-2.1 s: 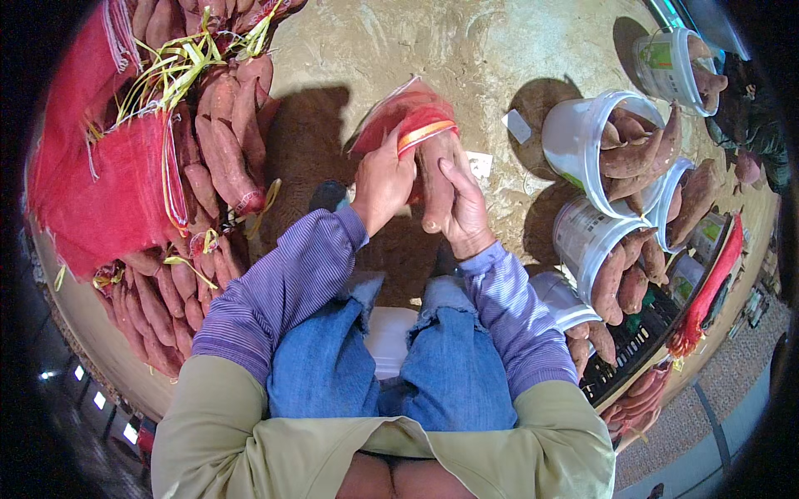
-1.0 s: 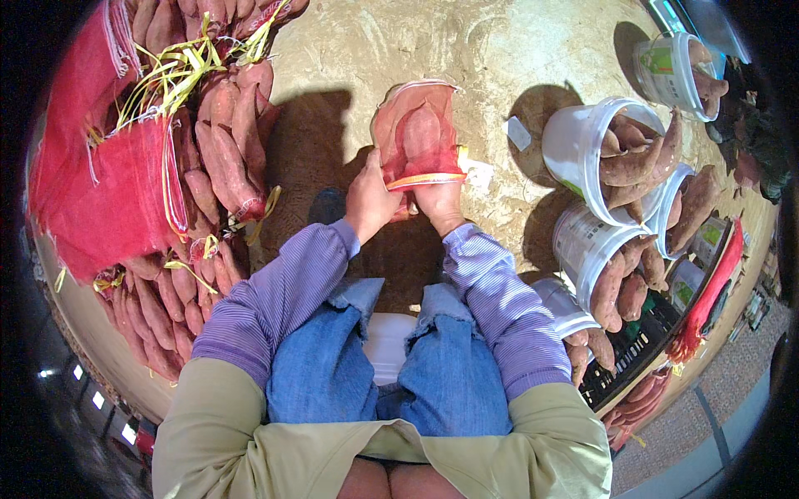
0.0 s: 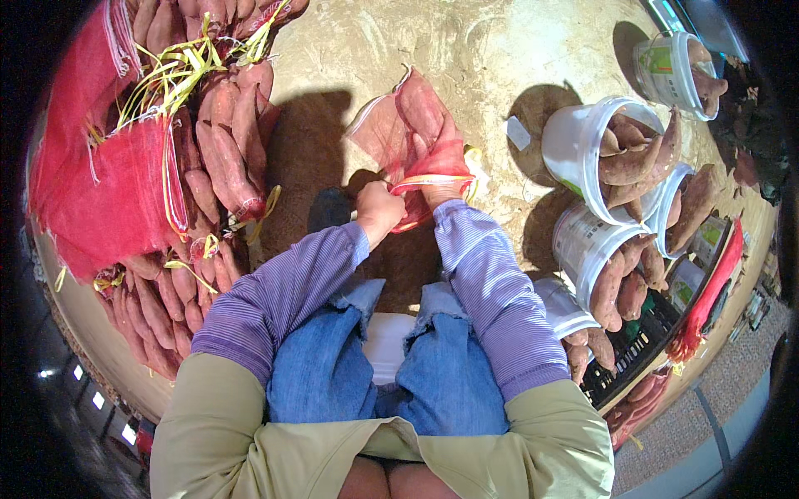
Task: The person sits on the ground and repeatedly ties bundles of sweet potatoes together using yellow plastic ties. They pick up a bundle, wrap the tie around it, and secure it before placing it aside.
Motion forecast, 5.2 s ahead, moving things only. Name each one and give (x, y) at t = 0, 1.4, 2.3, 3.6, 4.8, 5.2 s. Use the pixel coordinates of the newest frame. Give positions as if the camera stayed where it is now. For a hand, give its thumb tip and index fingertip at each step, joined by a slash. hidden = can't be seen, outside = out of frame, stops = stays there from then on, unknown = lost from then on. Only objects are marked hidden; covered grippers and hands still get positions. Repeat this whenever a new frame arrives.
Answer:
sweet potato: (653, 172) (685, 197) (443, 229) (395, 132) (404, 127) (397, 131)
left hand: (401, 194)/(399, 199) (405, 200)/(399, 155) (414, 200)/(420, 165) (415, 217)/(422, 188) (424, 210)/(431, 183) (416, 208)/(424, 181)
right hand: (415, 143)/(448, 112) (672, 184)/(688, 196) (448, 216)/(433, 207) (397, 181)/(408, 141) (433, 189)/(449, 155) (613, 170)/(637, 144)

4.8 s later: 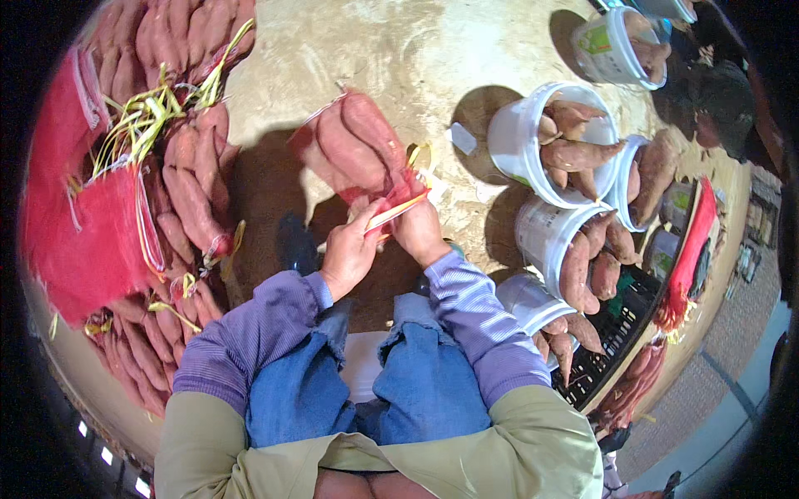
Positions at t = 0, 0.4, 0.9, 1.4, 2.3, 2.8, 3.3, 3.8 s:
red mesh drawstring bag: (362, 156) (355, 157) (359, 159) (352, 161) (339, 165) (342, 173) (344, 179) (331, 174)
sweet potato: (372, 128) (366, 128) (369, 127) (366, 131) (353, 134) (354, 140) (354, 141) (338, 139)
sweet potato: (348, 150) (343, 155) (343, 154) (339, 157) (325, 144) (317, 148) (325, 141) (319, 161)
sweet potato: hidden hidden (559, 129) (475, 248) (337, 178) (341, 184) (322, 162) (303, 170)
left hand: (379, 226)/(381, 199) (372, 225)/(375, 198) (376, 221)/(373, 195) (373, 226)/(370, 201) (366, 245)/(373, 211) (387, 270)/(399, 231) (413, 285)/(421, 247) (404, 290)/(408, 251)
right hand: (386, 205)/(396, 170) (555, 155)/(574, 124) (548, 144)/(550, 115) (519, 264)/(517, 246) (366, 200)/(358, 181) (358, 234)/(366, 190) (324, 179)/(343, 146) (321, 198)/(312, 164)

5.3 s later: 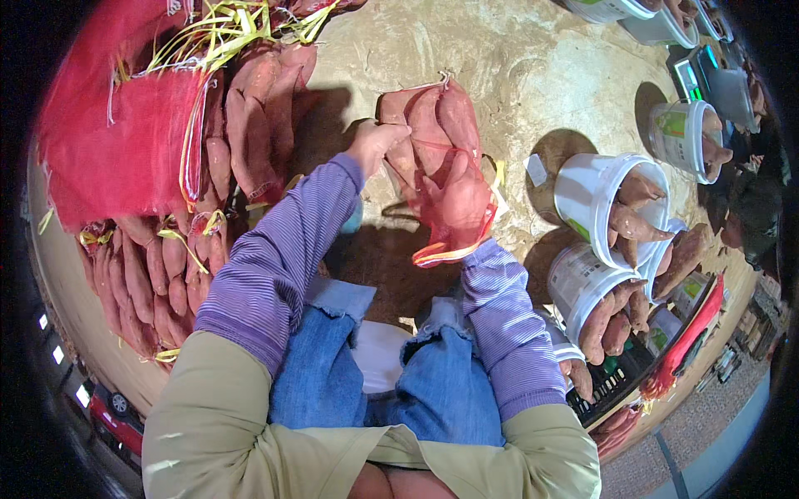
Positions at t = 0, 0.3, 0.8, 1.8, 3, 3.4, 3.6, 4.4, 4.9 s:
red mesh drawstring bag: (434, 162) (439, 162) (433, 156) (441, 150) (446, 144) (439, 140) (445, 145) (439, 145) (426, 148)
sweet potato: (428, 132) (431, 132) (426, 133) (422, 132) (433, 131) (431, 126) (438, 131) (434, 121) (425, 113)
sweet potato: (398, 140) (402, 146) (397, 147) (400, 150) (407, 145) (400, 132) (407, 138) (402, 131) (386, 123)
sweet potato: (637, 226) (637, 226) (637, 226) (637, 226) (637, 226) (637, 226) (637, 226) (437, 188) (411, 142)
left hand: (408, 128)/(402, 131) (403, 123)/(399, 124) (397, 123)/(378, 121) (451, 66)/(449, 70) (474, 222)/(468, 212) (452, 195)/(449, 199) (464, 211)/(465, 203) (464, 253)/(476, 228) (467, 270)/(480, 244)
right hand: (428, 179)/(458, 160) (437, 175)/(467, 160) (444, 171)/(465, 166) (460, 155)/(477, 145) (465, 206)/(468, 175) (518, 225)/(524, 220) (638, 238)/(654, 214) (444, 219)/(439, 204) (397, 170)/(420, 153)

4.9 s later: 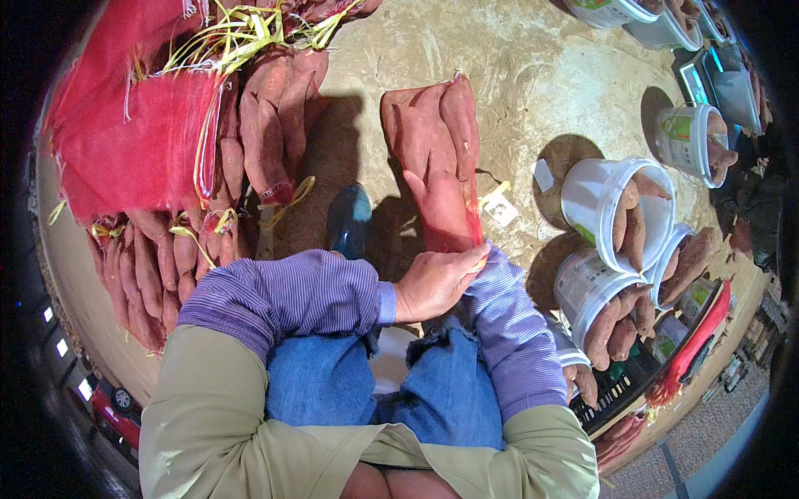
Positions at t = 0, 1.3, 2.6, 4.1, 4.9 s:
red mesh drawstring bag: (434, 152) (426, 135) (438, 140) (433, 145) (442, 145)
sweet potato: hidden hidden (516, 196) (431, 158) hidden
left hand: (473, 272)/(486, 247) (408, 181)/(420, 165) (426, 181)/(441, 157) (442, 225)/(454, 195) (430, 198)/(440, 180)
right hand: (407, 173)/(429, 158) (426, 166)/(432, 157) (503, 215)/(526, 209) (403, 185)/(409, 165) (619, 202)/(636, 181)

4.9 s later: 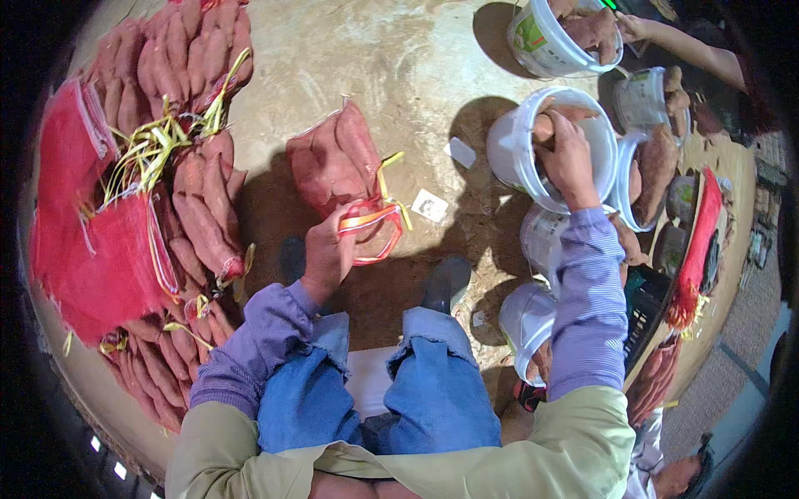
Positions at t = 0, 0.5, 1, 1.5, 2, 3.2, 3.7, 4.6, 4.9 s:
red mesh drawstring bag: (341, 172) (337, 173) (325, 177) (328, 172) (343, 165) (348, 170) (350, 172) (341, 171) (340, 180)
sweet potato: (357, 141) (353, 142) (342, 147) (344, 139) (343, 125) hidden hidden (347, 129) (355, 136)
sweet potato: (331, 152) (328, 153) (319, 160) (314, 149) hidden hidden hidden hidden hidden
sweet potato: (306, 168) (304, 172) (292, 175) (288, 174) hidden hidden hidden hidden hidden
sweet potato: (547, 130) (425, 262) (396, 292) (344, 179) (343, 146) (340, 143) (344, 145) (336, 152) (339, 155)
sweet potato: (569, 168) (569, 168) (569, 168) (569, 168) (569, 168) (569, 168) (586, 165) (404, 246) (355, 220)
left hand: (351, 224)/(353, 204) (352, 209)/(359, 192) (348, 203)/(360, 195) (369, 237)/(372, 205) (381, 240)/(392, 203) (355, 222)/(363, 203) (356, 221)/(367, 208) (382, 247)/(383, 213) (387, 256)/(387, 228)
right hand: (540, 142)/(549, 113) (441, 244)/(419, 248) (396, 273)/(390, 276) (352, 211)/(362, 183) (353, 154)/(360, 158) (546, 186)/(550, 160) (582, 191)/(600, 158) (390, 222)/(381, 228) (384, 244)/(367, 229)

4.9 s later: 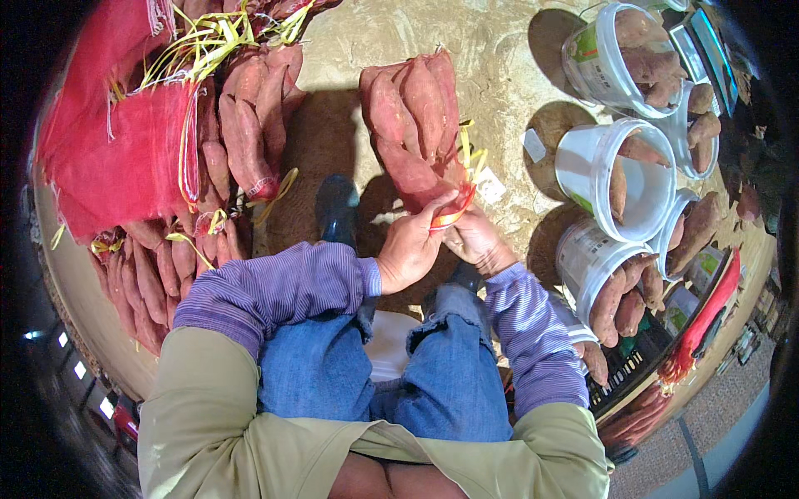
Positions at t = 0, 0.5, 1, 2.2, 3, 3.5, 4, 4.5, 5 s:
sweet potato: (444, 94) (441, 97) (440, 98) (458, 93) (462, 97) (464, 102) (464, 99) (453, 95) (460, 96)
sweet potato: (424, 106) (418, 111) (415, 111) (441, 104) (438, 108) (436, 109) (436, 108) (425, 102) (433, 105)
sweet potato: (416, 177) (392, 171) (382, 165) (403, 174) (395, 161) (384, 154) stops
left hand: (439, 223)/(447, 195) (421, 232)/(431, 206) (405, 238)/(412, 210) (383, 108)/(409, 118) (405, 265)/(396, 216) (409, 261)/(417, 251) (415, 227)/(384, 205) (407, 198)/(380, 178) (407, 195)/(369, 148)
right hand: (441, 210)/(426, 190) (395, 203)/(411, 174) (379, 194)/(381, 177) (387, 206)/(418, 184) (385, 189)/(395, 171) (363, 177)/(407, 154) (434, 193)/(442, 204) (455, 192)/(465, 195) (465, 212)/(474, 217)

